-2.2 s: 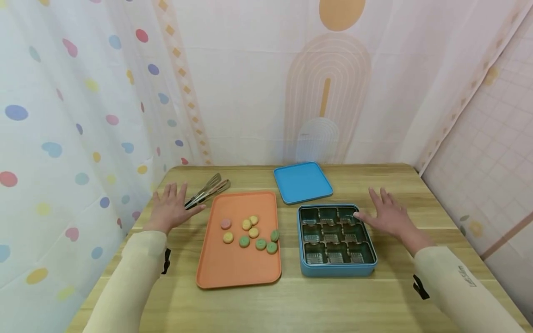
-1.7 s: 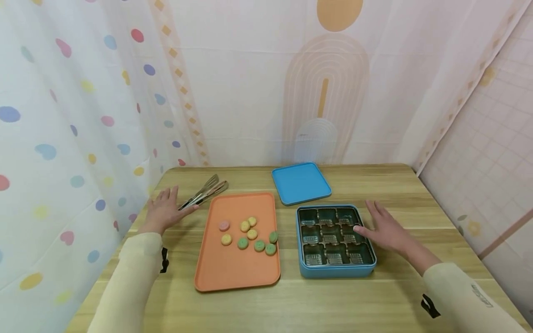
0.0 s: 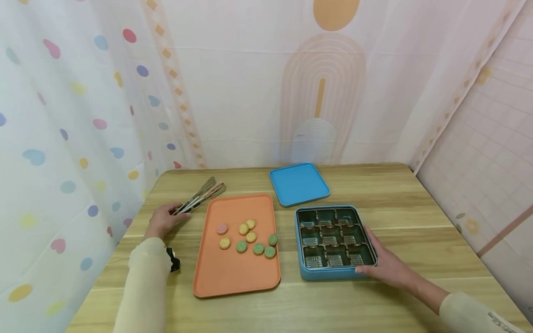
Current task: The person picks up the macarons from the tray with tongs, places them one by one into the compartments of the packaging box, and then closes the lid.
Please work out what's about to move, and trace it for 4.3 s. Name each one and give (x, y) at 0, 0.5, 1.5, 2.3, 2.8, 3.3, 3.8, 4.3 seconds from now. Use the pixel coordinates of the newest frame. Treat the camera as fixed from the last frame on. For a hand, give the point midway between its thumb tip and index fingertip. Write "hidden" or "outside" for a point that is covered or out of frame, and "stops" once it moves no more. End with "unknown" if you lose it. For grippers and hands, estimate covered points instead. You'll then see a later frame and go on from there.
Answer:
metal tongs: (199, 197) (199, 197) (188, 194) (193, 202) (195, 213) (206, 222) (207, 231) (210, 233)
blue compartment box: (335, 243) (335, 243) (334, 241) (333, 239) (328, 232) (323, 224) stops
left hand: (177, 209) (179, 209) (166, 204) (167, 213) (169, 222) (179, 229) (179, 238) (182, 239)
right hand: (347, 244) (346, 243) (345, 241) (344, 242) (339, 235) (331, 227) stops

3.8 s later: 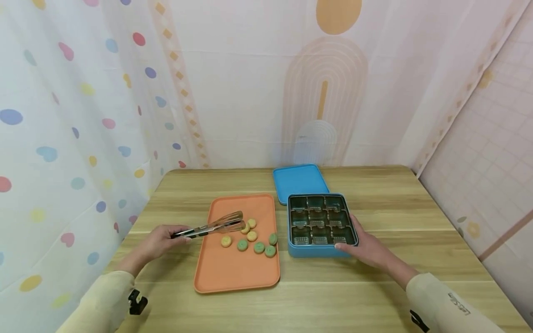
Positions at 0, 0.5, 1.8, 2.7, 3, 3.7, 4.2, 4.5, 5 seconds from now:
metal tongs: (208, 228) (211, 230) (217, 221) (268, 232) (269, 232) (254, 221) (227, 223) (215, 229) (232, 239)
yellow macaron: (245, 228) (245, 228) (244, 215) (299, 230) (302, 241) stops
left hand: (182, 234) (185, 236) (189, 230) (239, 236) (241, 236) (226, 228) (201, 230) (188, 236) (206, 246)

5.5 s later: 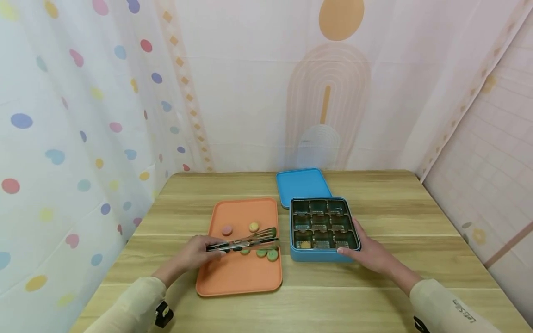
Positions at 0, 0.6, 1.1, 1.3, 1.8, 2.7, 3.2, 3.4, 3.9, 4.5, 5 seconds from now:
metal tongs: (242, 243) (242, 241) (240, 241) (239, 241) (240, 240) (264, 224) (291, 231) (289, 227) (238, 223) (193, 249) (194, 254)
green macaron: (275, 242) (272, 238) (270, 240) (270, 240) (269, 236) (292, 218) (321, 231) (324, 244) stops
left hand: (216, 248) (215, 247) (212, 246) (212, 246) (213, 245) (236, 230) (264, 235) (261, 231) (213, 230) (167, 256) (168, 260)

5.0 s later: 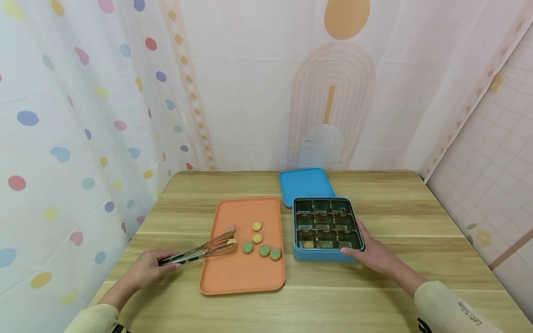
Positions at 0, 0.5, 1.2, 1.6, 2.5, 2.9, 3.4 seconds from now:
metal tongs: (197, 253) (197, 250) (198, 245) (207, 237) (256, 214) (295, 217) (317, 226)
yellow macaron: (232, 243) (229, 242) (229, 236) (238, 228) (285, 209) (326, 216) (348, 230)
left hand: (172, 258) (170, 257) (172, 253) (180, 245) (228, 222) (265, 222) (286, 228)

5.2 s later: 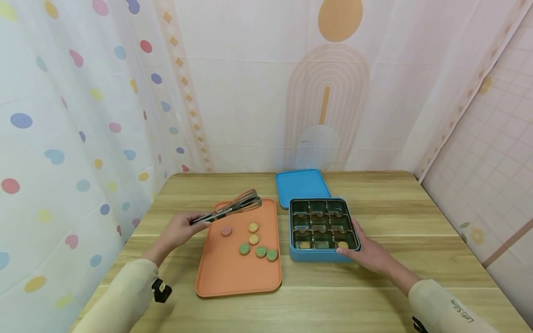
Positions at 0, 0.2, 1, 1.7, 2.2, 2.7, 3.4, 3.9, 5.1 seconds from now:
metal tongs: (226, 211) (214, 216) (195, 236) (197, 242) (198, 236) (215, 223) (265, 211) (275, 215) (254, 209)
pink macaron: (227, 230) (227, 230) (227, 230) (226, 230) (227, 226) (243, 212) (292, 205) (301, 209) (301, 227)
left hand: (200, 220) (189, 225) (170, 245) (171, 250) (173, 246) (190, 232) (238, 217) (247, 221) (227, 216)

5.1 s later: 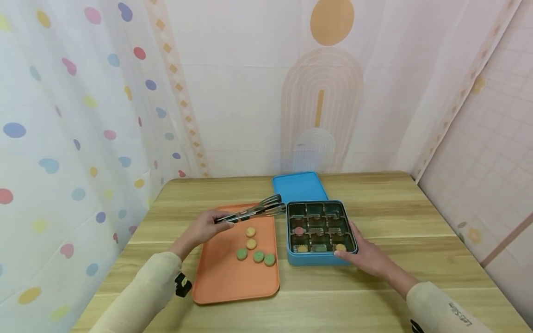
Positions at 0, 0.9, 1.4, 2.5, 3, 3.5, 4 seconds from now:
metal tongs: (251, 213) (204, 254) (208, 255) (209, 243) (233, 226) (259, 214) (283, 212)
green macaron: (242, 253) (242, 253) (242, 253) (237, 236) (260, 221) (286, 209) (310, 208)
left hand: (224, 221) (176, 258) (180, 260) (180, 250) (203, 233) (230, 220) (254, 217)

